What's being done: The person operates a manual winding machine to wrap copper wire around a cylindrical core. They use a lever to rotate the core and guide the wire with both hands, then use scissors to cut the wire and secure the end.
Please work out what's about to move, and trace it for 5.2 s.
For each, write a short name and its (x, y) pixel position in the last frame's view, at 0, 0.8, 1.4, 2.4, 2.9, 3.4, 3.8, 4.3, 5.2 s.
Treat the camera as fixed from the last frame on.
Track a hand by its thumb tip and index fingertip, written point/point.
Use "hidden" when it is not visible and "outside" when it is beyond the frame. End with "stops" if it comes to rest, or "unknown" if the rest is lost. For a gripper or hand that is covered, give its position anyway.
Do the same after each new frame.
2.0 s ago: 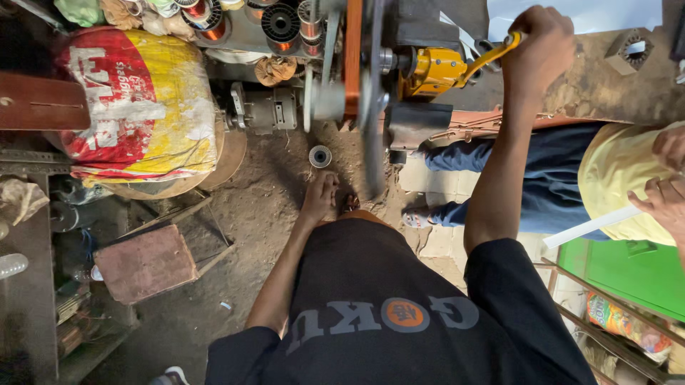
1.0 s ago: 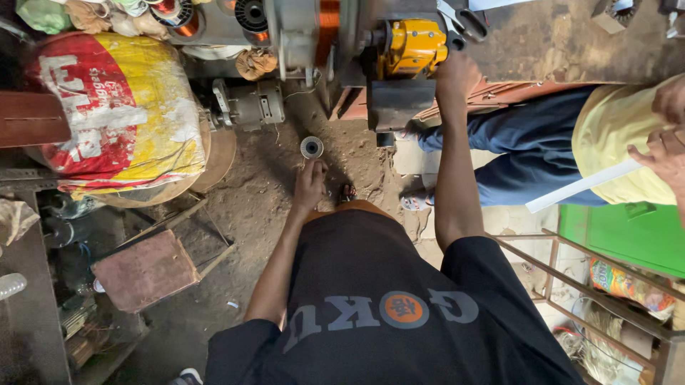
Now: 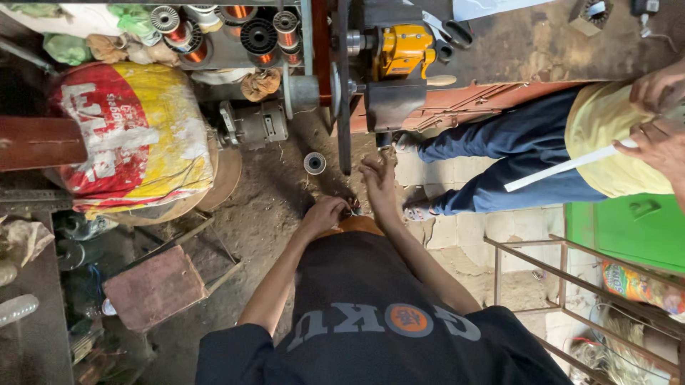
rotating winding frame with copper coil: (332, 56) (344, 48) (345, 51) (341, 45) (341, 45) (341, 51) (343, 37) (337, 51) (324, 79)
left hand: (340, 207)/(344, 209) (313, 44)/(323, 40) (333, 50)/(336, 38) (331, 43)/(337, 40) (324, 57)/(324, 46) (327, 75)/(321, 67) (332, 62)/(322, 49) unknown
right hand: (367, 171)/(382, 150) (342, 167)/(336, 160) (343, 168)/(337, 159) (338, 173)/(331, 166) (339, 176)/(333, 168) (339, 176)/(332, 169) (336, 177)/(330, 171) (334, 180)/(328, 173) (319, 204)/(311, 199)

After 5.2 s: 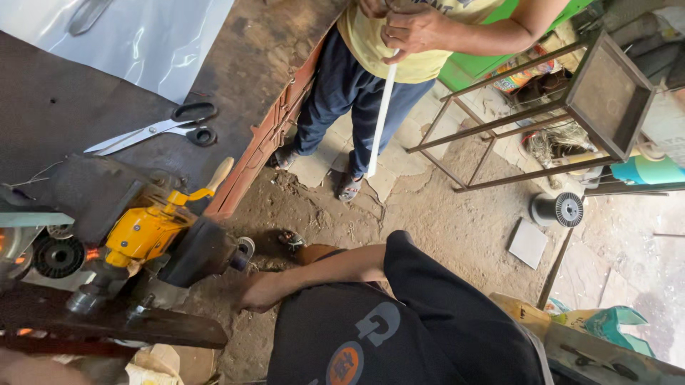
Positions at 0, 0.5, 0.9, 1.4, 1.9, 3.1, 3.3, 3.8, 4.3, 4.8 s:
rotating winding frame with copper coil: (70, 326) (79, 332) (76, 331) (77, 325) (68, 320) (60, 307) (60, 308) (54, 301) (32, 285) (49, 277)
left hand: (46, 332)/(26, 320) (53, 347)/(39, 337) (53, 349)/(43, 340) (53, 342)/(45, 334) (52, 343)/(58, 341) (48, 336)/(61, 328) (50, 334)/(56, 325) (51, 325)/(55, 318) (54, 314)/(50, 305) (64, 297)/(53, 294)

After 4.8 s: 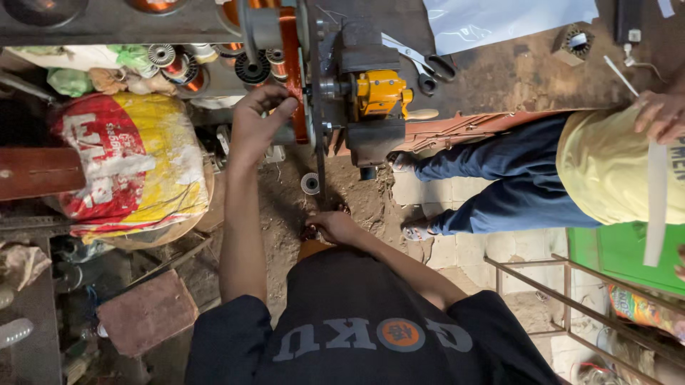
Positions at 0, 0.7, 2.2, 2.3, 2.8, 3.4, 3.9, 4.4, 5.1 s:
yellow crank handle with wooden grip: (410, 112) (410, 112) (410, 112) (410, 112) (410, 112) (410, 112) (412, 104) (394, 98) (407, 115)
rotating winding frame with copper coil: (302, 83) (309, 92) (343, 108) (341, 105) (338, 88) (357, 96) (323, 75) (294, 61) (314, 67)
left hand: (293, 103)/(289, 95) (303, 129)/(297, 111) (346, 142)/(350, 132) (344, 144)/(347, 133) (336, 142)/(339, 127) (325, 141)/(327, 122) (297, 196)/(301, 185) (298, 206)/(302, 202) (305, 208)/(309, 202)
right hand: (317, 229)/(308, 222) (307, 239)/(292, 234) outside outside (356, 176)/(355, 152) (368, 135)/(381, 125) (412, 126)/(409, 107) (395, 114)/(396, 110) (407, 118)/(411, 116)

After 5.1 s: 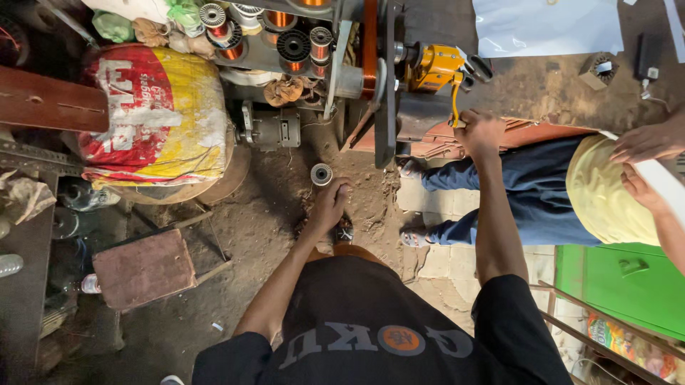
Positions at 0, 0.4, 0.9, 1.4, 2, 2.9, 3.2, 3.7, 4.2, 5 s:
yellow crank handle with wooden grip: (457, 118) (454, 122) (479, 112) (497, 56) (456, 84) (486, 41) (465, 67) (475, 104) (498, 47) (469, 67)
rotating winding frame with copper coil: (378, 53) (366, 60) (364, 56) (370, 76) (365, 54) (369, 62) (369, 59) (356, 44) (368, 65) (376, 81)
right hand: (458, 120)/(462, 119) (457, 117)/(463, 125) (497, 87)/(495, 109) (517, 23)/(515, 50) (450, 92)/(457, 90) (491, 25)/(498, 38) (465, 68)/(465, 61) (490, 87)/(492, 102) (495, 41)/(510, 39) (473, 69)/(469, 52)

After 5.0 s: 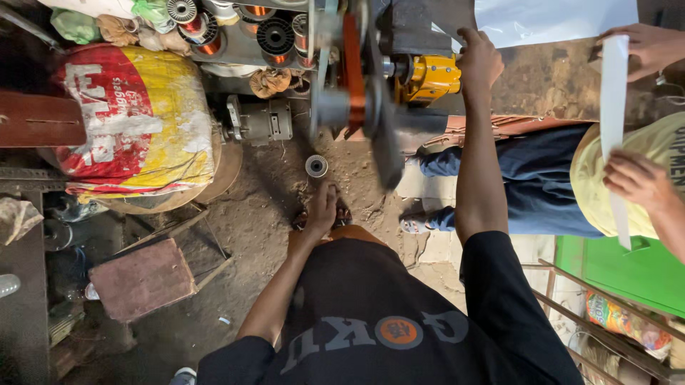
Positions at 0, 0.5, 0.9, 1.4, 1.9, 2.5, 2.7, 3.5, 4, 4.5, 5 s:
yellow crank handle with wooden grip: (461, 51) (453, 105) (455, 116) (494, 94) (503, 40) (474, 29) (467, 36) (468, 67) stops
rotating winding frame with copper coil: (362, 70) (360, 51) (357, 47) (356, 51) (359, 58) (353, 56) (356, 53) (374, 48) (372, 50) (379, 54) (353, 72)
left hand: (334, 188)/(339, 187) (336, 185)/(339, 184) (334, 186)/(337, 182) (335, 180)/(338, 181) (341, 182)/(340, 176) (337, 179)/(340, 178) (336, 178)/(340, 177) (342, 176)/(345, 175) (353, 201)/(355, 196) (325, 118)/(327, 107) (350, 107)/(348, 95)
right hand: (466, 53)/(461, 34) (457, 109)/(454, 107) (462, 112)/(462, 112) (514, 78)/(516, 67) (508, 54)/(489, 34) (477, 34)/(473, 21) (474, 43)/(466, 29) (459, 107)/(468, 91) (360, 149)/(369, 126) (368, 184)/(364, 177) (367, 194)/(358, 183)

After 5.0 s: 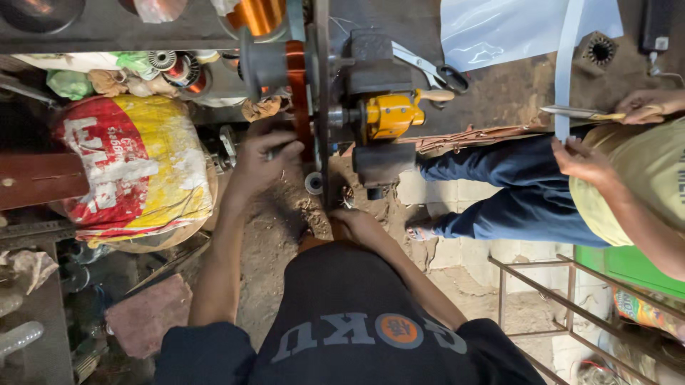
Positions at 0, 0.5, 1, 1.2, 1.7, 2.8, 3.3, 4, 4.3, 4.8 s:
rotating winding frame with copper coil: (308, 107) (278, 81) (287, 100) (289, 102) (319, 112) (286, 108) (284, 92) (282, 94) (319, 122) (334, 112)
short piece of tie wire: hidden hidden (322, 4) (323, 8) (412, 14) hidden hidden hidden hidden (327, 118)
left hand: (301, 149)/(298, 137) (291, 124)/(288, 115) (293, 131)/(294, 123) (286, 131)/(288, 123) (306, 128)/(317, 121) (290, 140)/(282, 131) (281, 123)/(280, 121) (295, 130)/(287, 115) (295, 127)/(296, 112) (304, 129)/(303, 118)
right hand: (341, 223)/(330, 213) (600, 55)/(584, 29) (329, 4)/outside outside (439, 57)/(441, 46) (302, 142)/(292, 99) (286, 133)/(266, 80) (283, 131)/(258, 93) (342, 111)/(329, 85) (341, 134)/(342, 118)

